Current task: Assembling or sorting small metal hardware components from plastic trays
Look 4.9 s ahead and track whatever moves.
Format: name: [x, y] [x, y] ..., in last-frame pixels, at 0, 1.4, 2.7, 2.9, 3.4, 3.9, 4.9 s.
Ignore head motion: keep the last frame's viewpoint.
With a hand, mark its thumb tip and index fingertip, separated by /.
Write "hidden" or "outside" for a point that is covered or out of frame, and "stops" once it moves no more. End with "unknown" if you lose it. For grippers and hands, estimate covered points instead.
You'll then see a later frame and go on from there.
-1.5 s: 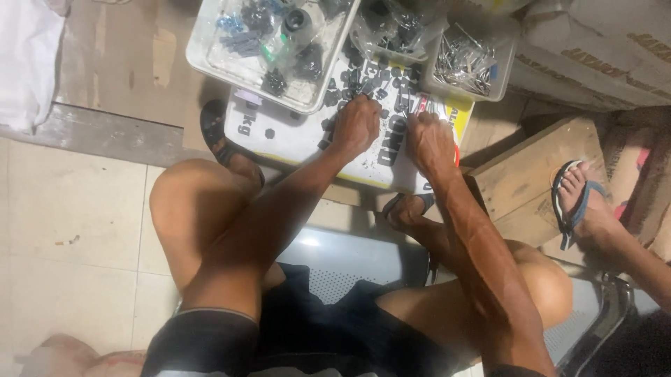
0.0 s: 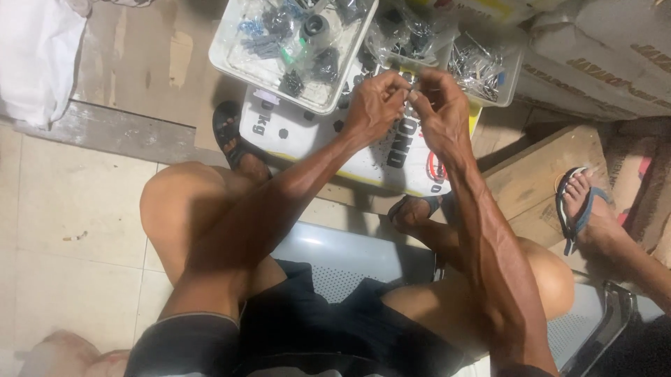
left hand: [405, 89]/[410, 94] [401, 126]/[400, 129] [412, 94]/[416, 86] [418, 99]/[428, 96] [369, 128]/[368, 125] [357, 123]/[361, 115] [402, 106]/[407, 105]
right hand: [411, 93]/[416, 80] [428, 122]/[425, 119] [436, 116]/[430, 99] [433, 106]/[435, 90] [412, 129]/[415, 115] [432, 130]/[427, 122] [444, 119]/[448, 121]

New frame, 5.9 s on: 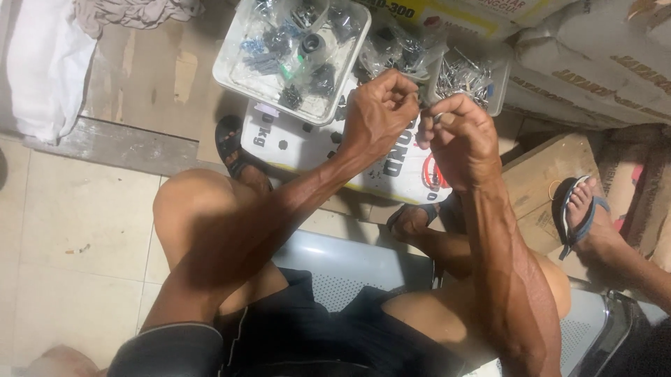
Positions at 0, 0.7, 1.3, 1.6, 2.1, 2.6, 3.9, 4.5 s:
small metal pin: [430, 115] [410, 106] hidden hidden hidden hidden hidden hidden
left hand: [414, 97]/[415, 97] [402, 114]/[406, 108] [353, 135]/[355, 125] [362, 131]/[360, 127] [358, 121]/[358, 122] [389, 109]/[392, 102] [388, 151]/[383, 147] [347, 130]/[345, 112]
right hand: [439, 120]/[435, 116] [420, 108]/[415, 104] [420, 133]/[419, 129] [420, 135]/[412, 134] [424, 130]/[420, 126] [419, 130]/[414, 111] [414, 129]/[414, 127] [434, 137]/[426, 134]

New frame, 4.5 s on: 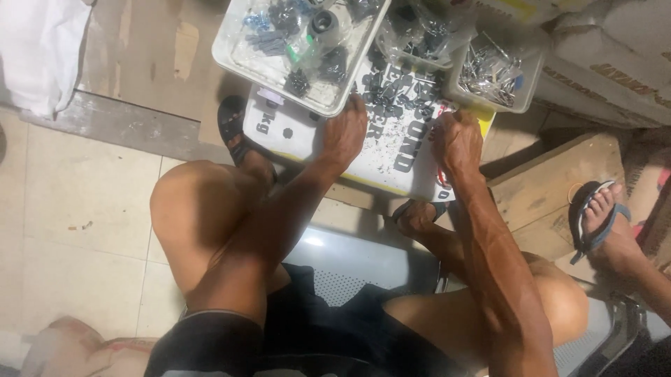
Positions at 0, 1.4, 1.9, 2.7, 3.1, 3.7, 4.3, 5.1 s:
small metal pin: hidden [431, 121] [430, 115] [408, 108] [410, 110] hidden hidden hidden
left hand: [353, 118]/[351, 98] [402, 96]/[407, 97] [412, 88]/[415, 85] [398, 105]/[407, 112] [403, 122]/[407, 113] [387, 119]/[392, 111] [386, 116]/[389, 112] [408, 109]/[408, 100]
right hand: [447, 129]/[439, 125] [438, 129]/[435, 114] [441, 123]/[439, 107] [409, 112]/[411, 101] [411, 112]/[413, 106] [417, 118]/[417, 110] [464, 127]/[457, 121] [445, 121]/[444, 110]

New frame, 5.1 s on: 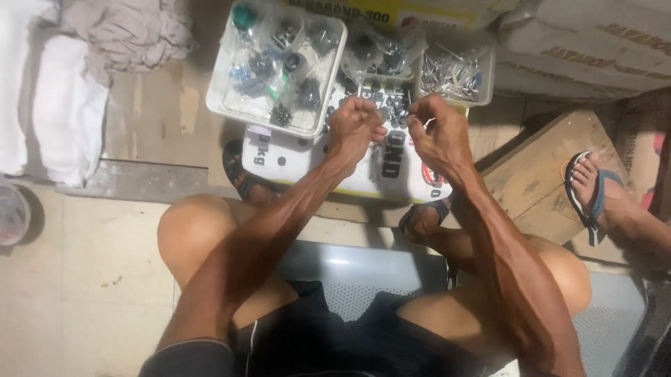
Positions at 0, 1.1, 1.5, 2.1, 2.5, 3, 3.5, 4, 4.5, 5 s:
small metal pin: [410, 115] [391, 110] [388, 107] hidden hidden hidden hidden hidden hidden hidden
small metal pin: hidden hidden hidden hidden hidden [399, 126] [384, 134] [389, 115] hidden hidden
left hand: [377, 116]/[376, 109] [386, 100]/[391, 95] [380, 114]/[387, 100] [341, 151]/[346, 140] [339, 157]/[339, 150] [378, 138]/[384, 137] [373, 120]/[376, 115] [379, 116]/[386, 112] [372, 165]/[364, 156] [336, 163]/[333, 161]
right hand: [413, 120]/[410, 112] [396, 118]/[397, 106] [393, 111]/[393, 107] [419, 132]/[415, 121] [425, 138]/[423, 133] [403, 132]/[399, 127] [394, 138]/[387, 132] [393, 117]/[390, 100] [410, 139]/[407, 139] [427, 133]/[424, 133]

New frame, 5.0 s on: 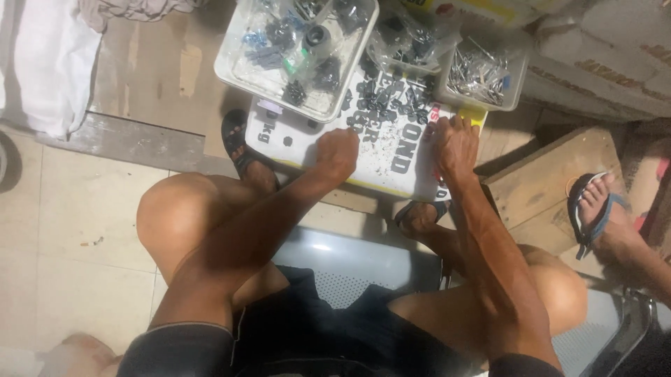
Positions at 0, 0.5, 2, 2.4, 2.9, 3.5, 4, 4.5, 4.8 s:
small metal pin: hidden [431, 130] [418, 111] [420, 111] hidden hidden hidden hidden hidden
small metal pin: hidden hidden hidden hidden hidden hidden [457, 110] [435, 112] [433, 105]
left hand: [346, 150]/[343, 147] [353, 127]/[353, 125] [400, 101]/[405, 93] [411, 108]/[421, 107] [386, 159]/[387, 158] [382, 153]/[380, 147] [440, 122]/[430, 131] [429, 116]/[428, 128] [422, 94]/[413, 91]
right hand: [443, 129]/[440, 130] [435, 136]/[434, 132] [431, 120]/[425, 105] [427, 110]/[425, 95] [444, 136]/[441, 132] [408, 113]/[409, 108] [470, 109]/[466, 96] [435, 120]/[434, 107] [448, 102]/[449, 108]

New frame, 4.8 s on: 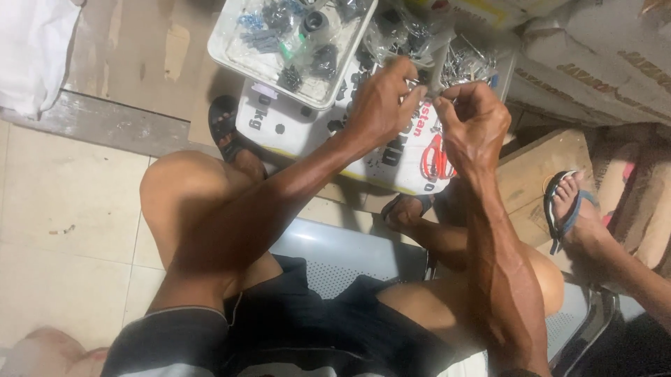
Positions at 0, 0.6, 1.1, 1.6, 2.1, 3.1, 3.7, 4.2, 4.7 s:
small metal pin: hidden hidden hidden [442, 128] [441, 106] [418, 113] hidden hidden hidden
small metal pin: hidden hidden hidden hidden hidden hidden hidden [421, 103] [444, 95]
left hand: [421, 86]/[413, 83] [385, 111]/[386, 106] [378, 117]/[374, 113] [391, 117]/[391, 111] [421, 107]/[419, 117] [405, 98]/[409, 109] [379, 121]/[378, 117] [409, 109]/[412, 107] [420, 99]/[425, 104]
right hand: [447, 95]/[447, 101] [419, 132]/[428, 121] [428, 133]/[424, 128] [435, 130]/[433, 127] [452, 110]/[451, 103] [417, 118]/[422, 108] [420, 117]/[424, 112] [423, 118]/[425, 111] [452, 102]/[457, 84]

